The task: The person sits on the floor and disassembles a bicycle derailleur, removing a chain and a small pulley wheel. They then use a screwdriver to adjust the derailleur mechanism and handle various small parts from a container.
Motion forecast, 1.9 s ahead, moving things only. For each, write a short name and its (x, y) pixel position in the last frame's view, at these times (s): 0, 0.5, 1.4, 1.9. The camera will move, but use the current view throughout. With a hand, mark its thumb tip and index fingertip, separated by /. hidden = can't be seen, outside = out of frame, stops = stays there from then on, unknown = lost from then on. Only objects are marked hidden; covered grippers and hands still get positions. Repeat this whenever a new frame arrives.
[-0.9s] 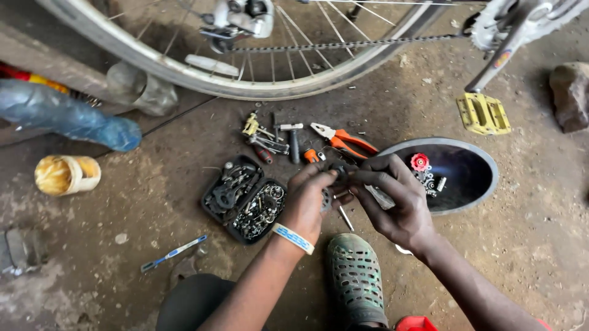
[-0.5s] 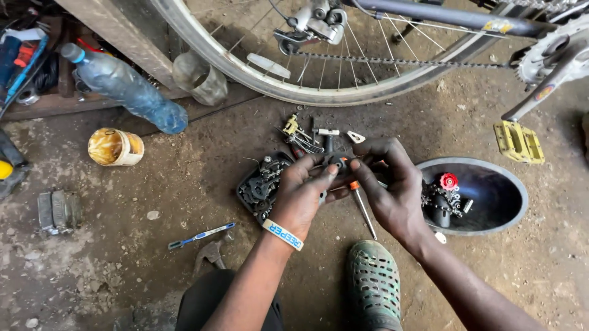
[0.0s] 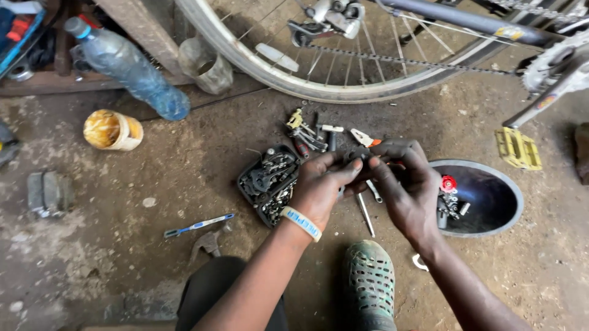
small gray toothed pulley wheel: (359, 163) (238, 134) (188, 140) (201, 137)
dirty translucent plastic cup: (206, 66) (206, 66) (231, 127) (245, 128)
left hand: (366, 162)/(363, 158) (242, 133)/(245, 132) (190, 142)/(191, 139) (203, 139)/(203, 137)
right hand: (373, 160)/(375, 154) (223, 93)/(227, 67) (250, 139)/(250, 137) (267, 150)/(260, 128)

